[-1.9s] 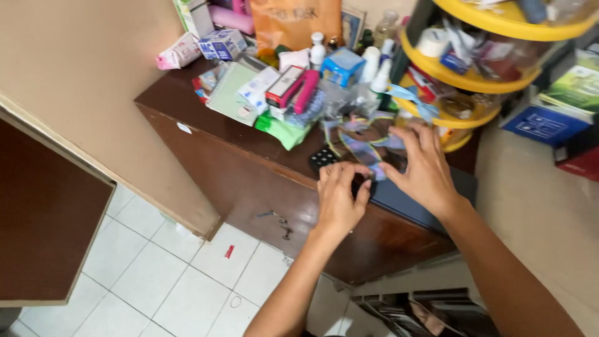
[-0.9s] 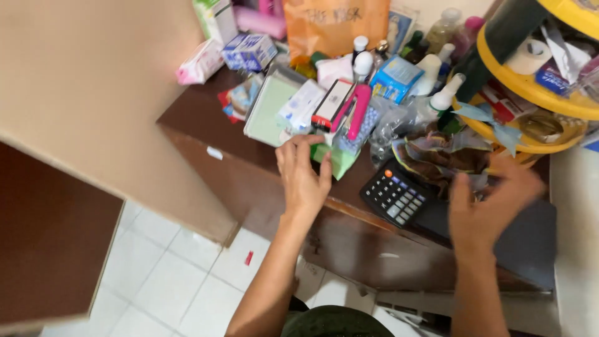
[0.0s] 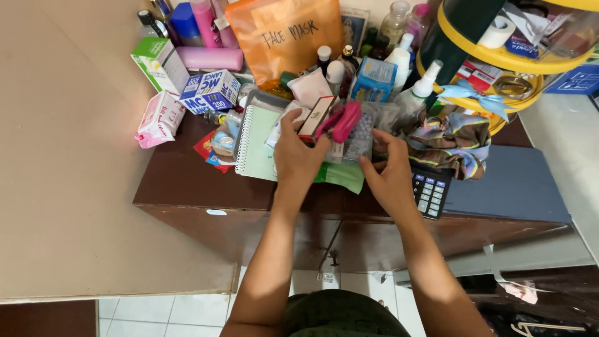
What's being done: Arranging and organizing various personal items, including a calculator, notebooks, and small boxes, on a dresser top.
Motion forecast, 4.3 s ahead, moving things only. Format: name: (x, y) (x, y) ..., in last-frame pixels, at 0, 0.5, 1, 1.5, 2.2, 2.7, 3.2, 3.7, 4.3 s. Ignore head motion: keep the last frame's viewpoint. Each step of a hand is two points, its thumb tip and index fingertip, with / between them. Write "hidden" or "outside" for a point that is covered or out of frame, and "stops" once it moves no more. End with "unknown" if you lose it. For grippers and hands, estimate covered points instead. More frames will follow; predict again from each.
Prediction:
pink stapler: (341, 123) (322, 113) (332, 110) (332, 107) (575, 125) outside outside outside outside
small red, black and white box: (316, 118) (297, 106) (306, 106) (319, 97) (555, 106) outside outside (594, 129) (581, 101)
clear box of blue beads: (357, 139) (344, 136) (351, 127) (375, 131) outside outside outside outside outside
left hand: (327, 141)/(301, 112) (299, 132)/(276, 114) (306, 129)/(285, 114) (306, 130)/(288, 120) (507, 143)/(489, 130) outside/(577, 135) (592, 161)/(591, 129) (592, 157)/(578, 129) (542, 117)/(560, 98)
right hand: (362, 157)/(375, 132) (318, 160)/(352, 136) (306, 154)/(333, 128) (341, 149)/(355, 135) outside outside outside outside outside

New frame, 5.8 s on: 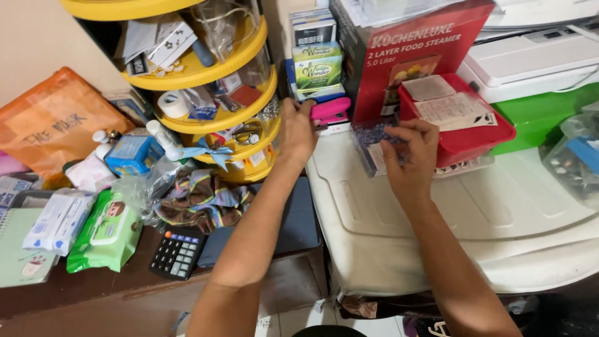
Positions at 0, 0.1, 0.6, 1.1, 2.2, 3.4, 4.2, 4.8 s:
gray tray with white lining: (30, 198) (30, 198) (30, 198) hidden (18, 204) outside (383, 179) (400, 198)
red tub stacked on clear container: (454, 120) (454, 120) (454, 120) (454, 120) hidden hidden (446, 118) (460, 101)
light green spiral notebook: (24, 249) (24, 249) (24, 249) (24, 249) (19, 247) (54, 236) stops
white and blue tissue pack: (59, 221) (59, 221) (59, 221) (59, 221) (59, 221) (69, 241) (74, 222) (74, 222)
left hand: (317, 124)/(312, 103) (315, 123)/(311, 103) (315, 128)/(311, 104) (293, 189)/(292, 174) outside outside (354, 198)/(345, 183) (372, 228)/(355, 206)
right hand: (385, 137)/(390, 127) (382, 139)/(387, 128) (370, 149)/(359, 149) (383, 158)/(365, 151) (86, 270)/(85, 246) (79, 247)/(73, 227) (439, 182)/(486, 167) (443, 163)/(487, 160)

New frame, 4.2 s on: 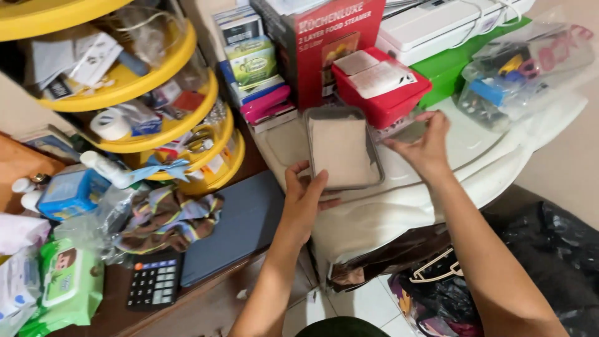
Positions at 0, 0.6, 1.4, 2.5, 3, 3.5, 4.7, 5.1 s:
brown striped fabric scrunchie: (171, 219) (171, 219) (171, 219) (171, 219) (171, 219) (171, 219) (134, 237) (253, 187)
black calculator: (155, 280) (155, 280) (155, 280) (155, 280) (155, 280) (155, 280) (168, 275) (36, 273)
gray tray with white lining: (342, 150) (364, 160) (381, 132) (381, 125) (386, 128) (385, 117) stops
red tub stacked on clear container: (379, 86) (382, 68) (391, 70) (385, 71) (384, 75) (392, 74) stops
left hand: (322, 171)/(310, 163) (345, 190)/(324, 179) (402, 130)/(381, 139) (391, 143)/(376, 128) (392, 148)/(372, 129) (337, 150)/(332, 137) (138, 246)/(139, 232) outside
right hand: (388, 143)/(421, 119) (387, 124)/(420, 113) (397, 127)/(433, 106) (384, 132)/(422, 101) (389, 134)/(420, 100) (428, 124)/(435, 123) (159, 248)/(137, 239) (244, 208)/(255, 188)

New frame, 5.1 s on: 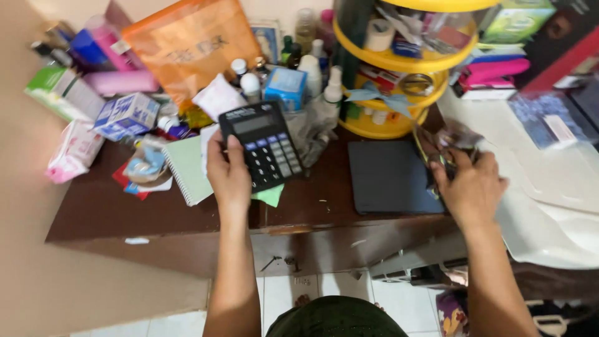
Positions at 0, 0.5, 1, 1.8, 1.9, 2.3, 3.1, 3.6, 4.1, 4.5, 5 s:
brown striped fabric scrunchie: (447, 150) (341, 142) (343, 159) stops
black calculator: (262, 145) (301, 171) (310, 176) (282, 145) (280, 145) (271, 151) stops
clear box of blue beads: (549, 120) (549, 120) (549, 120) (549, 120) (549, 120) (549, 120) (544, 117) (547, 126) (537, 131) (549, 131) (539, 132)
blue taped box: (285, 88) (285, 88) (282, 93) (325, 75) (357, 84) (465, 138) (521, 117) (562, 89) (572, 91) stops
left hand: (230, 140)/(228, 128) (284, 169)/(265, 148) (299, 173)/(273, 147) (256, 129)/(255, 105) (261, 127)/(250, 105) (468, 184)/(437, 97) (519, 140)/(508, 100) (552, 116)/(552, 72) (562, 113)/(566, 73) (563, 117)/(558, 67) (560, 120)/(535, 73)
right hand: (435, 166)/(452, 151) (330, 158)/(335, 143) (282, 110)/(279, 71) (330, 105)/(345, 49) (361, 114)/(391, 53) (468, 163)/(502, 112) (528, 154)/(558, 128) (539, 148)/(557, 128) (540, 144)/(554, 136) (544, 144)/(555, 136) (555, 139)/(570, 137)

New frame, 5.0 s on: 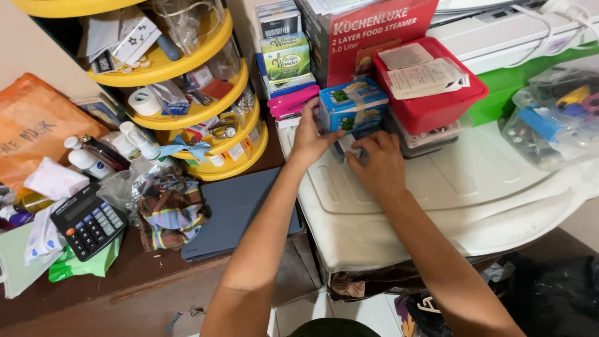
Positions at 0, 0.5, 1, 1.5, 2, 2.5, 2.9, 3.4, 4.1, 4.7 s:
clear box of blue beads: (348, 144) (350, 146) (347, 146) (346, 148) (346, 147) (340, 136) (342, 133) stops
blue taped box: (353, 107) (353, 108) (353, 107) (353, 107) (353, 106) (276, 44) outside outside stops
left hand: (348, 133)/(320, 96) (340, 138)/(314, 103) (342, 132)/(315, 102) (343, 134)/(315, 103) (347, 130)/(315, 97) (283, 71)/(227, 45) (275, 15)/outside outside (294, 23)/outside (300, 26)/outside
right hand: (349, 151)/(356, 147) (370, 148)/(364, 142) (372, 152)/(359, 144) (370, 154)/(358, 144) stops

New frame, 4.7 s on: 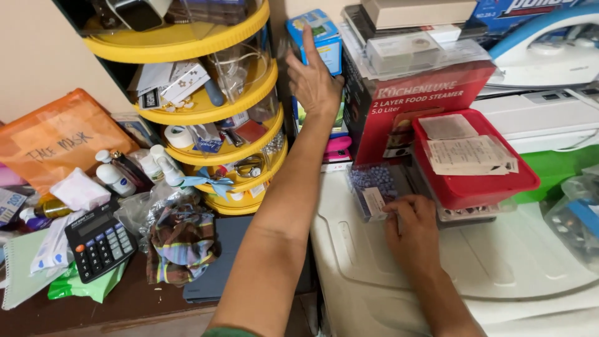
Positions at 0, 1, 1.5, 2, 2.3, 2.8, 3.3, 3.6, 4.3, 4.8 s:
clear box of blue beads: (374, 191) (377, 193) (378, 191) (378, 191) (379, 192) (377, 196) (352, 194) stops
blue taped box: (315, 40) (313, 42) (313, 40) (315, 43) (315, 44) (314, 49) (302, 46) (303, 46) (332, 113) (312, 112)
green Wonder box: (332, 116) (332, 116) (332, 116) (332, 116) (332, 116) (325, 112) (306, 109) (308, 109) (292, 180) (284, 165)
left hand: (341, 78)/(302, 28) (340, 71)/(280, 37) (343, 76)/(296, 29) (343, 81)/(301, 33) (346, 84)/(302, 34) (315, 135)/(306, 100) (323, 129)/(294, 97) (325, 126)/(297, 93) (309, 191)/(284, 159) (291, 189)/(262, 155)
right hand: (395, 215)/(388, 208) (395, 215)/(387, 207) (394, 214)/(387, 207) (393, 215)/(386, 208) (395, 215)/(386, 208) (385, 210)/(377, 194) (330, 70)/(308, 34) (316, 60)/(308, 34) (294, 130)/(279, 99) (327, 109)/(322, 99)

